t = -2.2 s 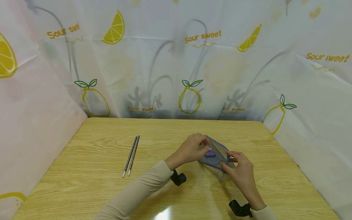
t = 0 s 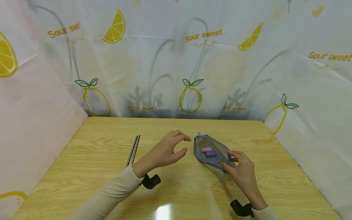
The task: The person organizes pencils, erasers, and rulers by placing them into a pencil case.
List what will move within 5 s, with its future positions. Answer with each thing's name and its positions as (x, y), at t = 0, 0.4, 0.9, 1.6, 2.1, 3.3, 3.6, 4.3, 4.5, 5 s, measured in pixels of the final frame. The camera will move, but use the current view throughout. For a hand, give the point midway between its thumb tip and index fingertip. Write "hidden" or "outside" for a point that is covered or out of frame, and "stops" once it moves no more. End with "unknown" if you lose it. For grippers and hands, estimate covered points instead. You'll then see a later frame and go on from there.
left hand: (187, 146) (178, 144) (167, 143) (148, 141) (138, 140) (127, 147) (125, 150) (124, 158) (125, 159) (125, 160)

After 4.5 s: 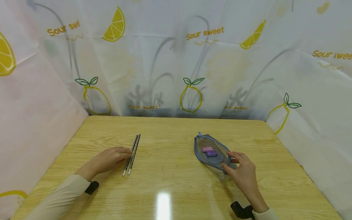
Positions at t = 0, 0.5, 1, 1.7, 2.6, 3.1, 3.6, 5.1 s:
dark blue pencil: (130, 155) (129, 155) (126, 155) (121, 155) (115, 155) (114, 153) (116, 149) (127, 147)
left hand: (125, 158) (125, 160) (124, 161) (122, 161) (117, 158) (118, 155) (118, 151) (134, 148)

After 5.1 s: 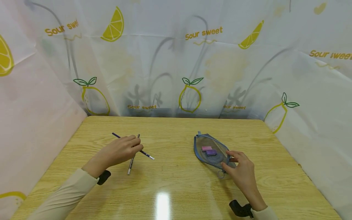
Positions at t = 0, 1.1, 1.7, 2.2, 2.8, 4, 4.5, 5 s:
dark blue pencil: (133, 146) (149, 146) (163, 147) (177, 147) (190, 149) (208, 158) (210, 157) (210, 153)
left hand: (134, 148) (150, 148) (162, 149) (176, 149) (189, 152) (207, 157) (210, 158) (210, 156)

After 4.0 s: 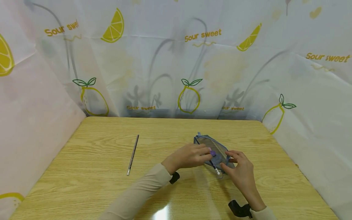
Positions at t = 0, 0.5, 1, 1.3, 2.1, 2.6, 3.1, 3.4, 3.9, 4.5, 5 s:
left hand: (206, 157) (209, 158) (210, 156) (212, 155) (212, 156) (212, 156) (212, 156) (213, 157) (214, 158) (217, 160) (215, 163)

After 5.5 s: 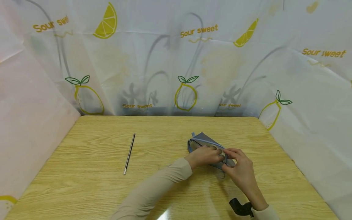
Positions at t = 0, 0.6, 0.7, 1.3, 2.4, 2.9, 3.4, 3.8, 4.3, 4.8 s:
left hand: (217, 158) (216, 158) (214, 156) (207, 157) (172, 154) (160, 152) (149, 147) (144, 145) (137, 143) (130, 144)

